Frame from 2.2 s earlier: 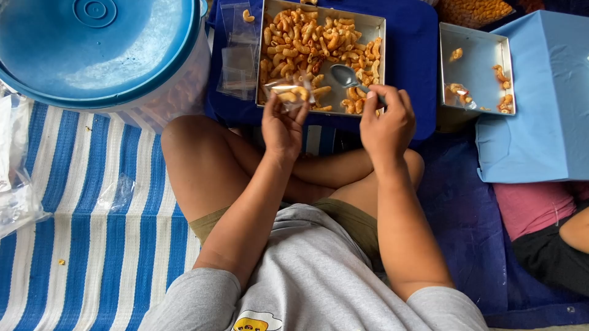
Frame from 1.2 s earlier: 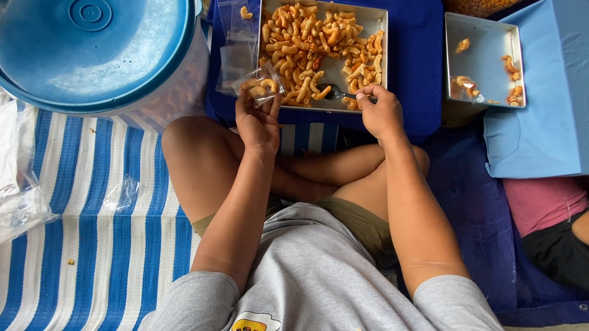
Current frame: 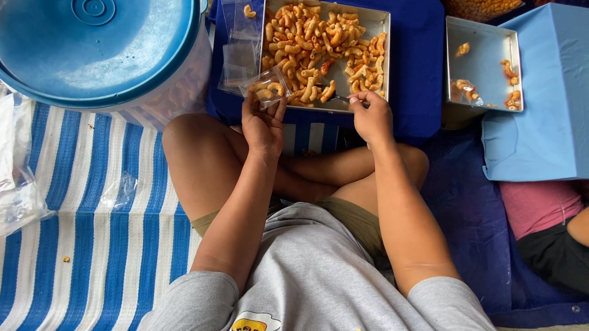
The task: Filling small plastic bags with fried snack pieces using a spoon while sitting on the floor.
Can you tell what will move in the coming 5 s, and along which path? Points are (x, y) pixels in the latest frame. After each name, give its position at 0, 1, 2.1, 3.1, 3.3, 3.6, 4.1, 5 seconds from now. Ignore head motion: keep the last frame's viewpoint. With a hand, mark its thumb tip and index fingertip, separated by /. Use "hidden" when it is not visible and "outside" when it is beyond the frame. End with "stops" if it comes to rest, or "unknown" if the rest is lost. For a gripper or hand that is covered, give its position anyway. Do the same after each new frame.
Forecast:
small gray spoon: (342, 97) (354, 90) (358, 83) (338, 102) (341, 101) (354, 96) (351, 95) (334, 94)
small clear plastic bag with snacks: (268, 89) (270, 90) (272, 93) (274, 95) (277, 95) (288, 98) (312, 103) (312, 109)
left hand: (248, 91)/(261, 89) (251, 93)/(263, 92) (251, 95)/(266, 95) (255, 97)/(268, 94) (260, 97)/(272, 95) (274, 96)/(285, 92) (300, 106)/(307, 108) (301, 99)/(311, 102)
right hand: (353, 96)/(350, 94) (369, 97)/(367, 92) (376, 98)/(370, 92) (351, 104)/(347, 99) (358, 103)/(354, 99) (374, 99)/(370, 93) (371, 96)/(366, 93) (359, 97)/(353, 93)

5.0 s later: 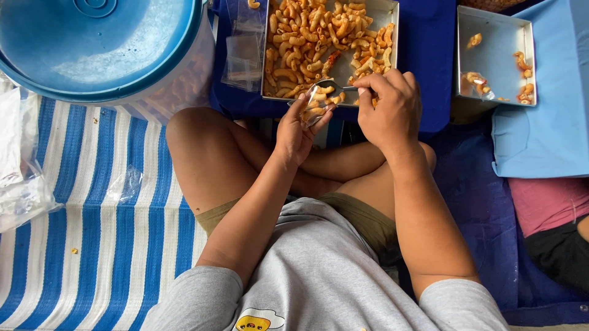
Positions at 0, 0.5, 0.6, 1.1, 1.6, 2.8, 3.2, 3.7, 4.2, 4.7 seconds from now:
small gray spoon: (339, 87) (343, 81) (329, 88) (325, 89) (328, 101) (329, 87) (350, 80) (363, 91) (369, 89) (431, 58)
small clear plastic bag with snacks: (316, 103) (307, 100) (304, 102) (300, 100) (304, 100) (299, 97) (323, 105) (348, 117) (355, 116) (415, 91)
left hand: (305, 92)/(315, 96) (291, 90)/(305, 89) (290, 90)/(304, 88) (286, 90)/(301, 91) (289, 92)/(306, 90) (282, 87)/(300, 85) (305, 94)/(321, 96) (329, 107)/(341, 105) (332, 108)/(345, 102) (318, 118)/(329, 112)
right hand: (364, 90)/(358, 87) (368, 86)/(361, 82) (352, 95)/(346, 93) (348, 97)/(340, 94) (343, 103)/(337, 102) (355, 103)/(350, 95) (356, 107)/(362, 107) (358, 114)/(360, 119) (364, 111)/(366, 116) (426, 83)/(423, 93)

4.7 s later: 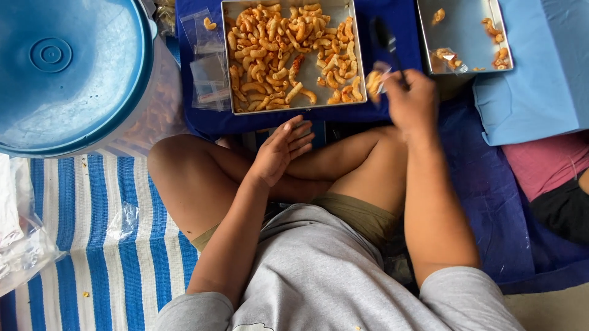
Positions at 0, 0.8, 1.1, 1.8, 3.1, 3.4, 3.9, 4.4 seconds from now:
small gray spoon: (389, 46) (517, 44) (499, 67) (418, 83) (320, 91) (314, 95) (286, 111) (327, 92)
small clear plastic bag with snacks: (377, 83) (486, 53) (475, 63) (469, 65) stops
small clear plastic bag: hidden (209, 73) (209, 73) (217, 97) (290, 135) (288, 138) (281, 138) (309, 117)
left hand: (289, 126)/(301, 117) (231, 135)/(237, 126) (218, 121)/(218, 115) (226, 99)/(218, 98) (276, 146)/(284, 141) (283, 147)/(280, 144) (277, 133)/(268, 149) (153, 201)/(133, 194)
right hand: (390, 71)/(390, 81) (497, 55)/(501, 51) (482, 82)/(479, 82) (406, 98)/(406, 95) (305, 127)/(300, 130) (306, 137)/(297, 131) (274, 149)/(277, 145) (312, 127)/(312, 128)

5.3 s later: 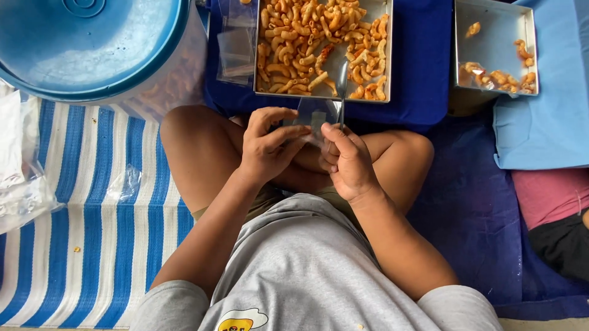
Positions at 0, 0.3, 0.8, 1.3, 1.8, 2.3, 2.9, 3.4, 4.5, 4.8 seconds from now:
small gray spoon: (343, 92) (364, 92) (348, 95) (353, 93) (359, 83) (331, 100) (334, 108) (341, 107) (332, 62) (351, 42)
small clear plastic bag: (318, 118) (312, 128) (320, 127) (326, 123) (311, 138) (303, 139) (309, 132) (305, 130) (262, 103) (263, 105)
left hand: (309, 133)/(309, 126) (306, 124)/(307, 122) (326, 135)/(325, 128) (320, 129)/(327, 120) (309, 121)/(306, 117) (312, 130)/(305, 103) (307, 131)/(312, 115) (301, 129)/(303, 119) (254, 110)/(264, 108) (250, 105)/(259, 104)
right hand: (324, 128)/(329, 135) (334, 124)/(345, 124) (327, 121)/(328, 128) (328, 123)/(333, 126) (362, 114)/(346, 109) (322, 128)/(326, 121) (319, 129)/(318, 135) (325, 125)/(325, 130) (350, 74)/(349, 70) (371, 38)/(369, 39)

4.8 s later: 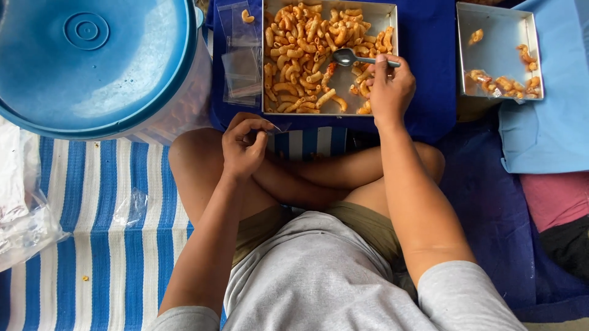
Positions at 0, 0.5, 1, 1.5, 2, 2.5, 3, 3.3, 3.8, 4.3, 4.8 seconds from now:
small gray spoon: (360, 60) (333, 70) (341, 72) (342, 88) (350, 84) (351, 69) (360, 74) (356, 89) (363, 88) (353, 96) (369, 72)
small clear plastic bag: (274, 129) (270, 123) (265, 121) (288, 105) (309, 94) (317, 67) (317, 75) (318, 96) (321, 102) (319, 106) (290, 104)
left hand: (261, 130)/(271, 129) (257, 124)/(262, 124) (258, 120)/(266, 116) (294, 108)/(296, 99) (315, 98)/(319, 91) (323, 56)/(331, 46) (300, 73)/(307, 66) (304, 88)/(310, 83) (309, 85)/(320, 81) (310, 91)/(317, 92) (277, 98)/(283, 93)
right hand: (381, 56)/(378, 57) (353, 64)/(347, 67) (364, 68)/(362, 71) (366, 77)/(362, 80) (365, 68)/(362, 75) (375, 55)/(372, 60) (380, 64)/(375, 69) (376, 78)/(372, 81) (380, 74)/(375, 80) (365, 84)/(362, 90) (389, 69)/(385, 69)

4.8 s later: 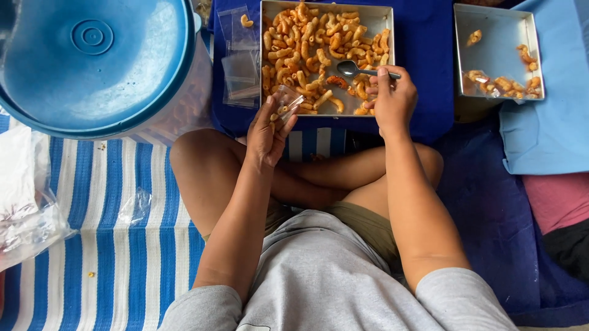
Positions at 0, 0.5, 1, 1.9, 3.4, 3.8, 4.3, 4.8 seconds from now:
small gray spoon: (363, 72) (338, 74) (362, 61) (354, 50) (344, 70) (336, 76) (341, 65) (329, 80)
small clear plastic bag: (285, 104) (275, 93) (290, 86) (293, 58) (293, 80) (302, 93) (298, 83) (294, 87)
left hand: (272, 98)/(279, 94) (260, 86)/(270, 81) (277, 79)/(286, 75) (274, 49)/(282, 44) (278, 78)/(282, 69) (291, 76)/(302, 71) (277, 78)/(288, 71) (275, 80)/(288, 67)
right hand: (383, 69)/(379, 69) (363, 70)/(361, 72) (390, 55)/(388, 56) (377, 47)/(375, 49) (367, 61)/(362, 65) (347, 64)/(347, 70) (362, 54)/(365, 55) (347, 69)/(349, 71)

